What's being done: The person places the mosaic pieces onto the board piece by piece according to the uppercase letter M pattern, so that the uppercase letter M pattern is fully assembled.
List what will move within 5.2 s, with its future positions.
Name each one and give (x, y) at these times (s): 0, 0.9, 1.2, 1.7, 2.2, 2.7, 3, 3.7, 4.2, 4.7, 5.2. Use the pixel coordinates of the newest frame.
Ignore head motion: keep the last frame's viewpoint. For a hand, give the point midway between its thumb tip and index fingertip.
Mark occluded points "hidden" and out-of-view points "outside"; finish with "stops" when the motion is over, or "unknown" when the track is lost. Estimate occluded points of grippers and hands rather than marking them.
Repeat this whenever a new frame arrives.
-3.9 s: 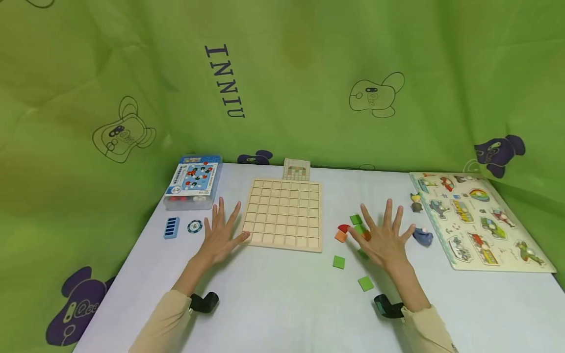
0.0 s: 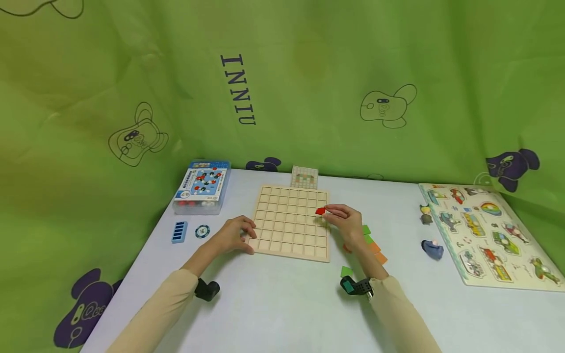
red quarter-circle tile: (320, 211) (273, 205) stops
green square tile: (374, 294) (374, 294) (374, 294) (374, 294) (374, 294) (374, 294) (374, 294) (372, 290) (363, 231) (322, 208) (290, 207)
right hand: (325, 211) (275, 205) (274, 206) (274, 202) (273, 203) (320, 209) (368, 236) (378, 291) (368, 235) (325, 209) (292, 208)

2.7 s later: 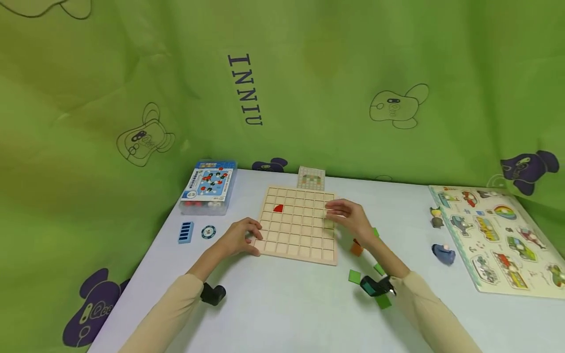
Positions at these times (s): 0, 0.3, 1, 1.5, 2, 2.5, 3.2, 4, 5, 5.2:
green square tile: (383, 301) (383, 301) (381, 295) (372, 234) (329, 210) (296, 209) (288, 209) stops
right hand: (327, 211) (377, 239) (387, 296) (377, 239) (332, 211) (298, 210) (307, 213) (398, 261) (392, 262) (391, 262)

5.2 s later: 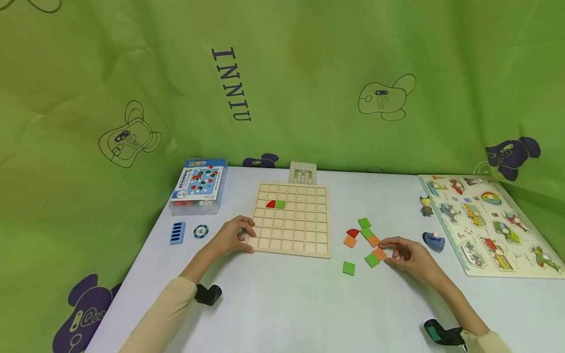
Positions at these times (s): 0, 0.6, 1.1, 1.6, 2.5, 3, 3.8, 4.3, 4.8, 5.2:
orange square tile: (380, 254) (386, 258) (374, 241) (344, 221) (293, 204) stops
green square tile: (364, 223) (364, 223) (364, 223) (364, 223) (364, 223) (364, 223) (364, 223) (361, 219) (348, 206) (326, 204)
right hand: (383, 253) (392, 258) (381, 243) (349, 222) (296, 204) (296, 204) (374, 214) (368, 218) (355, 207) (331, 204)

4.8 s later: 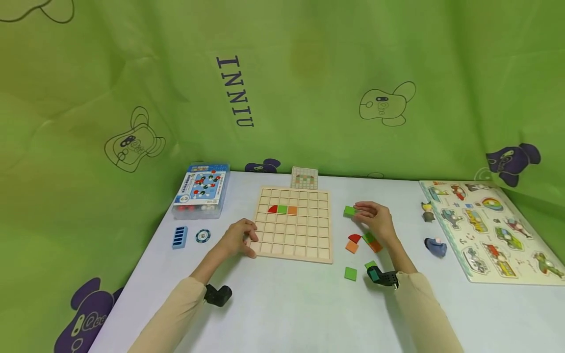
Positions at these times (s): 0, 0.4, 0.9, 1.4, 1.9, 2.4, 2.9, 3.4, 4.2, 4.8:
green square tile: (350, 211) (327, 209) (308, 209) (302, 210) stops
red quarter-circle tile: (355, 238) (355, 238) (355, 238) (355, 238) (355, 238) (339, 220) (337, 220) (344, 216) (335, 210) (314, 211)
right hand: (356, 211) (333, 209) (312, 208) (309, 207) (363, 233) (346, 224) (338, 219) (348, 217) (338, 212) (317, 212)

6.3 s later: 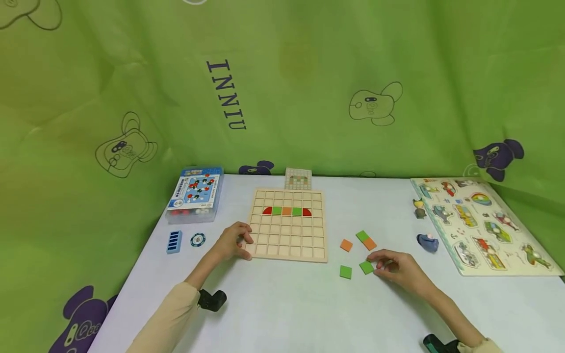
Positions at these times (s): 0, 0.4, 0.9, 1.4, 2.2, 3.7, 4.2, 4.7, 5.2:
green square tile: (366, 267) (361, 260) (321, 233) (280, 221) (265, 218) stops
orange square tile: (346, 245) (346, 245) (346, 245) (346, 245) (346, 245) (345, 246) (321, 233) (286, 230) (268, 228)
right hand: (371, 268) (367, 261) (326, 236) (283, 222) (267, 218) (349, 249) (325, 237) (288, 231) (270, 228)

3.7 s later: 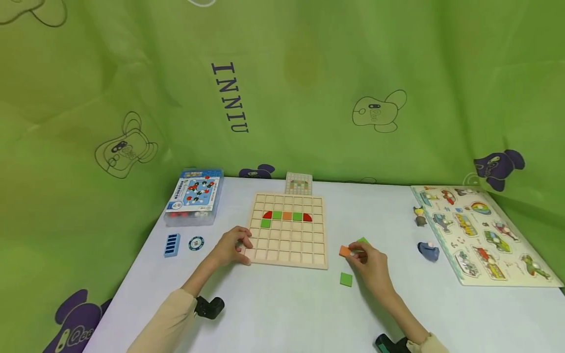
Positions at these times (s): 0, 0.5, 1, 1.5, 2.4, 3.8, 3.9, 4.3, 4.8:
orange square tile: (345, 252) (322, 239) (286, 235) (268, 233) stops
green square tile: (346, 279) (346, 279) (346, 279) (346, 279) (346, 279) (336, 251) (334, 248) (323, 234) (296, 227)
right hand: (349, 255) (325, 243) (288, 236) (270, 233) (339, 254) (340, 253) (338, 249) (325, 235) (298, 227)

